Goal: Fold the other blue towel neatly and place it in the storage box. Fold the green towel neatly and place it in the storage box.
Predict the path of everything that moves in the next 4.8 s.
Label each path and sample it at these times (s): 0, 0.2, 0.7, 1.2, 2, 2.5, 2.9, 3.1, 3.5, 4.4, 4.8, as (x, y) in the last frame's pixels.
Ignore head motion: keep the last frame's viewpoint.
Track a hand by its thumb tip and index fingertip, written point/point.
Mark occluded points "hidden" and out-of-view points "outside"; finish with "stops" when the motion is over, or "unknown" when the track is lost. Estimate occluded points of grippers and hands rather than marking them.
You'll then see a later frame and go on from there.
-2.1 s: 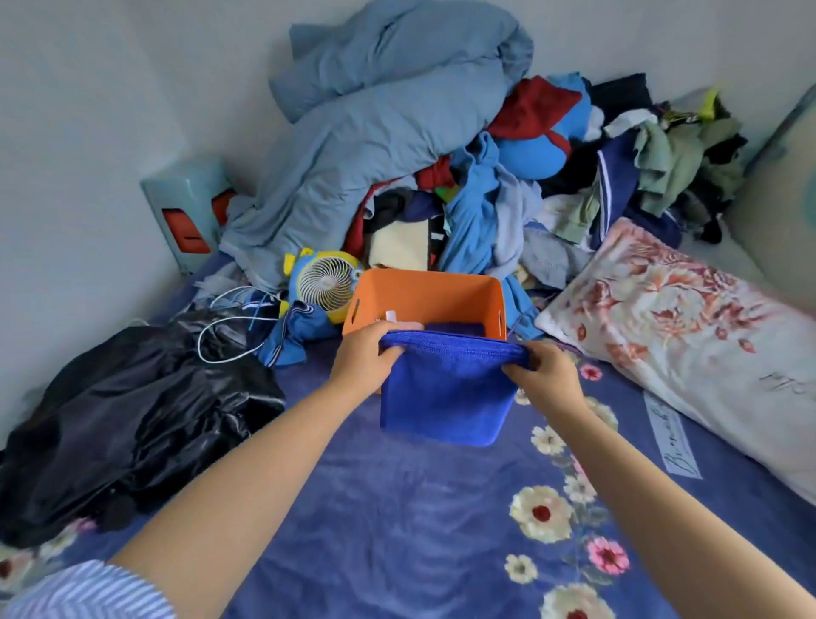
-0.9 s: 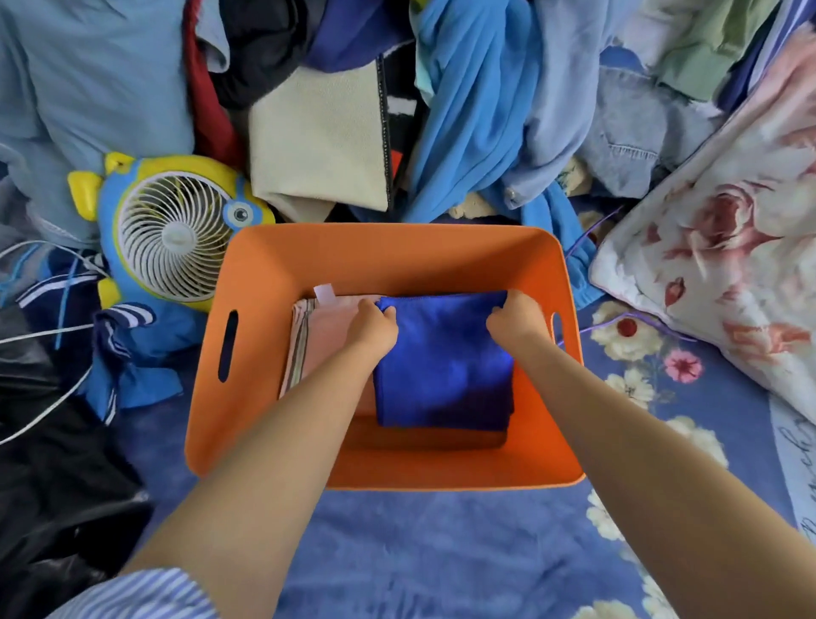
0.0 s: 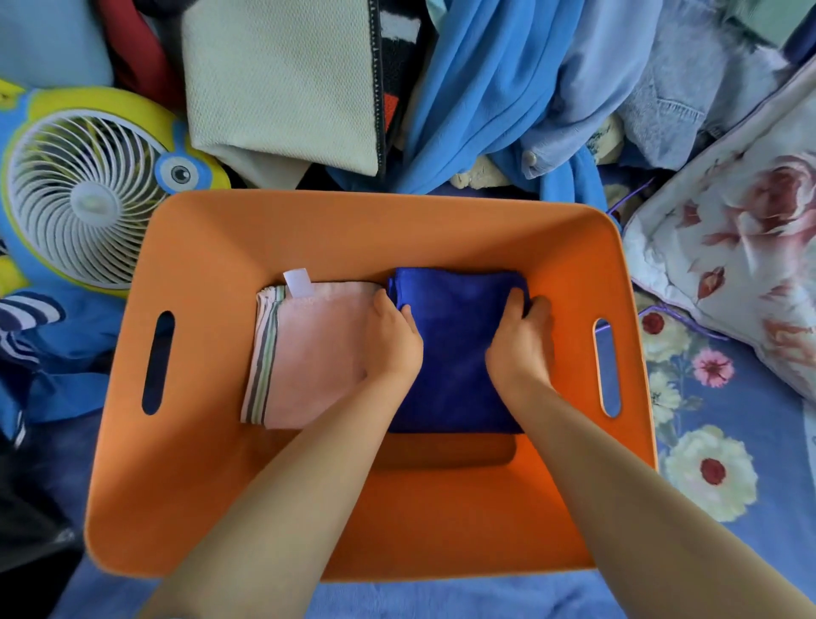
left hand: (398, 301)/(372, 284) (412, 322)/(407, 280) (397, 323)/(393, 283) unknown
right hand: (512, 333)/(521, 283) (488, 333)/(505, 289) (479, 327)/(498, 287) unknown

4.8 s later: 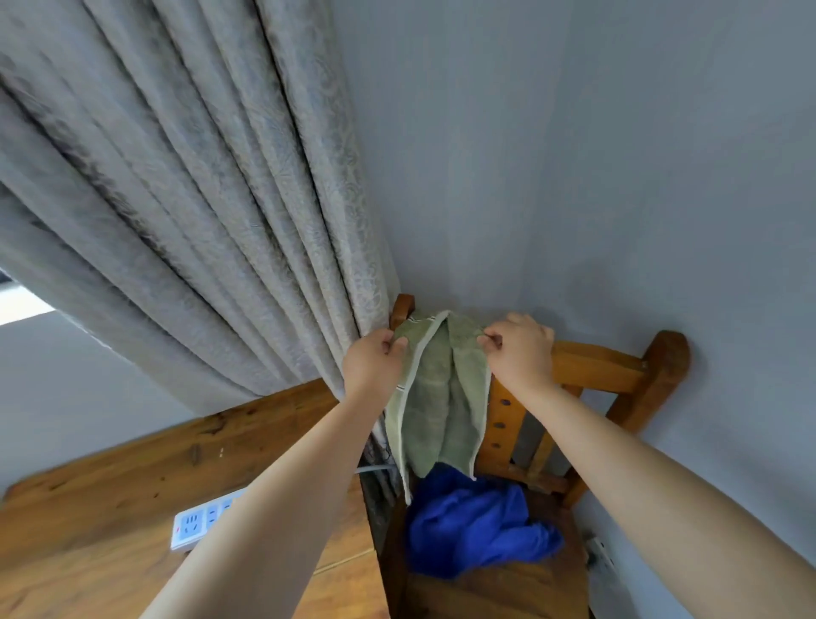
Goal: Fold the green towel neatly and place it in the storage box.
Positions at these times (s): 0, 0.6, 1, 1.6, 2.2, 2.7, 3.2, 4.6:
green towel: (440, 393) (278, 584) outside outside outside outside outside outside
left hand: (397, 332)/(398, 336) (33, 588)/(65, 559) outside outside outside outside outside outside
right hand: (483, 327)/(483, 337) (283, 553)/(288, 543) outside outside outside outside outside outside

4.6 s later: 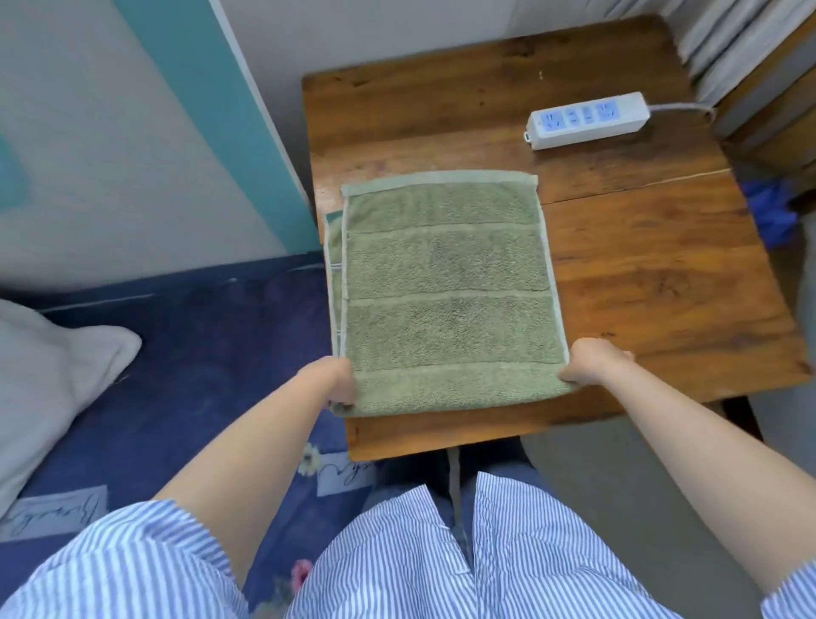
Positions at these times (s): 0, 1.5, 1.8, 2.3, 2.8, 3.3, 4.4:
green towel: (449, 294) (454, 321) (450, 334) (452, 343) (451, 339) (453, 333) (487, 78)
left hand: (332, 404)/(335, 411) (372, 203)/(370, 210) (334, 282)/(328, 290) (336, 228)/(333, 232) (354, 236)/(347, 240) (339, 223)/(338, 228) outside
right hand: (570, 371)/(579, 378) (522, 214)/(528, 203) (514, 264)/(509, 255) (509, 223)/(508, 224) (505, 220)/(507, 220) (527, 201)/(527, 201) outside

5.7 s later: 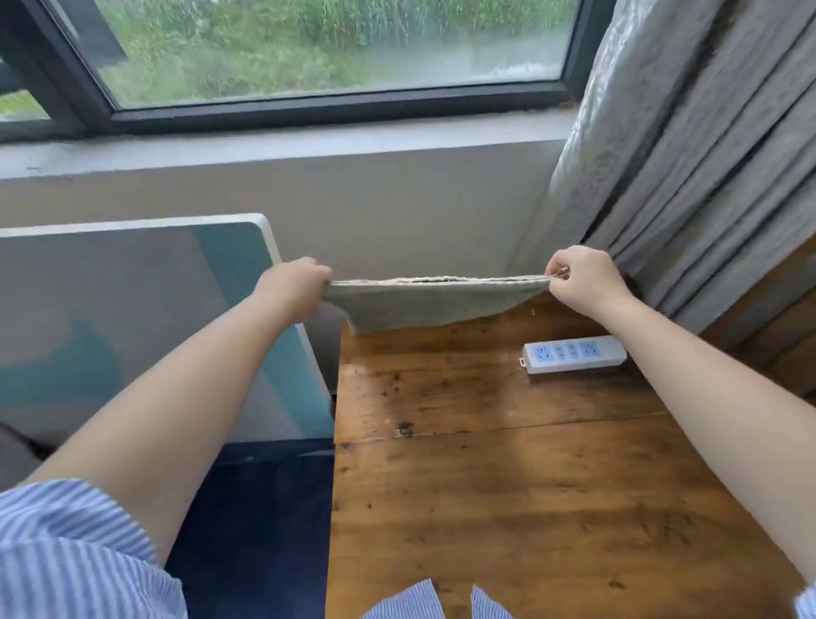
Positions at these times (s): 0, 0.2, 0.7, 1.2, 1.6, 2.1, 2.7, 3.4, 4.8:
green towel: (436, 301) (435, 372) (439, 457) (443, 500) (444, 504) (444, 504) (444, 505) (443, 540) (448, 579)
left hand: (306, 286)/(318, 284) (331, 406)/(339, 407) (330, 566)/(339, 558) outside (384, 469)/(389, 464) (401, 421)/(403, 399) (368, 399)/(375, 377) (321, 505)/(338, 500) outside/(364, 615)
right hand: (560, 277)/(547, 276) (556, 396)/(550, 399) (565, 573)/(550, 557) outside (477, 480)/(469, 464) (444, 421)/(442, 396) (519, 401)/(512, 378) (559, 530)/(551, 521) outside/(522, 613)

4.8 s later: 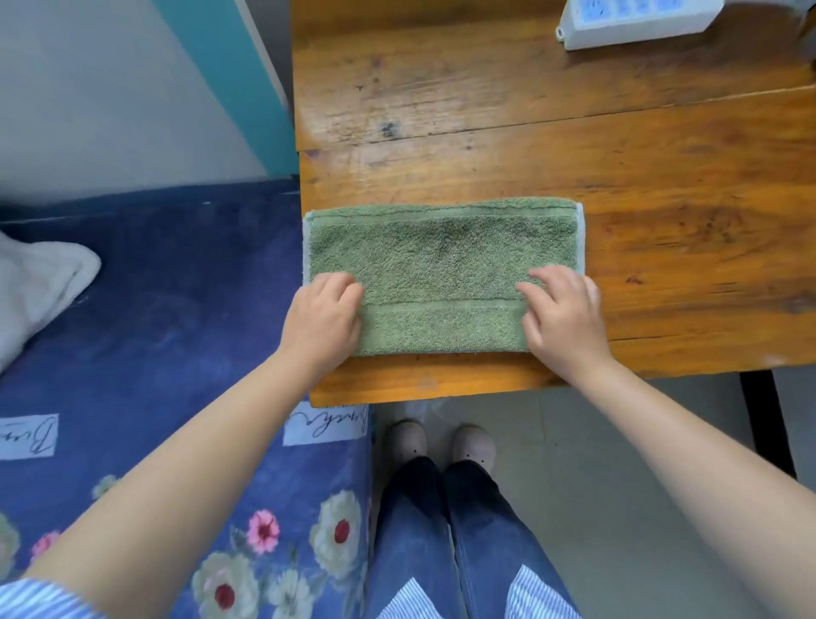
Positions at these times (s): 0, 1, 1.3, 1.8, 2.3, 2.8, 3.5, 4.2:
green towel: (444, 277) (440, 275) (435, 277) (449, 278) (452, 301) (427, 292) (401, 302) (398, 295)
left hand: (348, 310)/(349, 303) (425, 280)/(419, 228) (456, 303)/(452, 258) (476, 297)/(463, 261) (501, 186)/(457, 173) (412, 206)/(378, 180) (338, 252)/(322, 234) (393, 324)/(378, 277)
right hand: (536, 308)/(527, 294) (545, 295)/(567, 263) (550, 323)/(592, 297) (586, 304)/(600, 297) (546, 341)/(519, 329) (459, 362)/(436, 340) (376, 403)/(370, 389) (408, 275)/(400, 235)

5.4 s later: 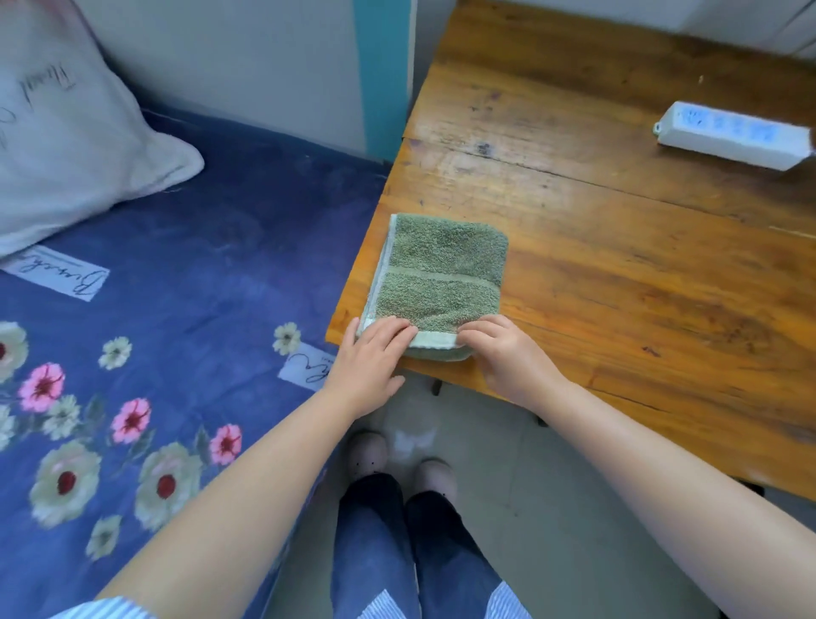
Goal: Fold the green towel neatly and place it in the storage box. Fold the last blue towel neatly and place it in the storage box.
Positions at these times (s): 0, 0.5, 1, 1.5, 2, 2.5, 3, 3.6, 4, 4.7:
green towel: (437, 283) (310, 367) outside outside outside outside outside outside stops
left hand: (403, 369)/(413, 317) (254, 446)/(261, 412) outside outside outside outside outside outside outside outside
right hand: (491, 362)/(466, 352) (377, 381)/(341, 371) outside outside outside outside outside outside outside outside

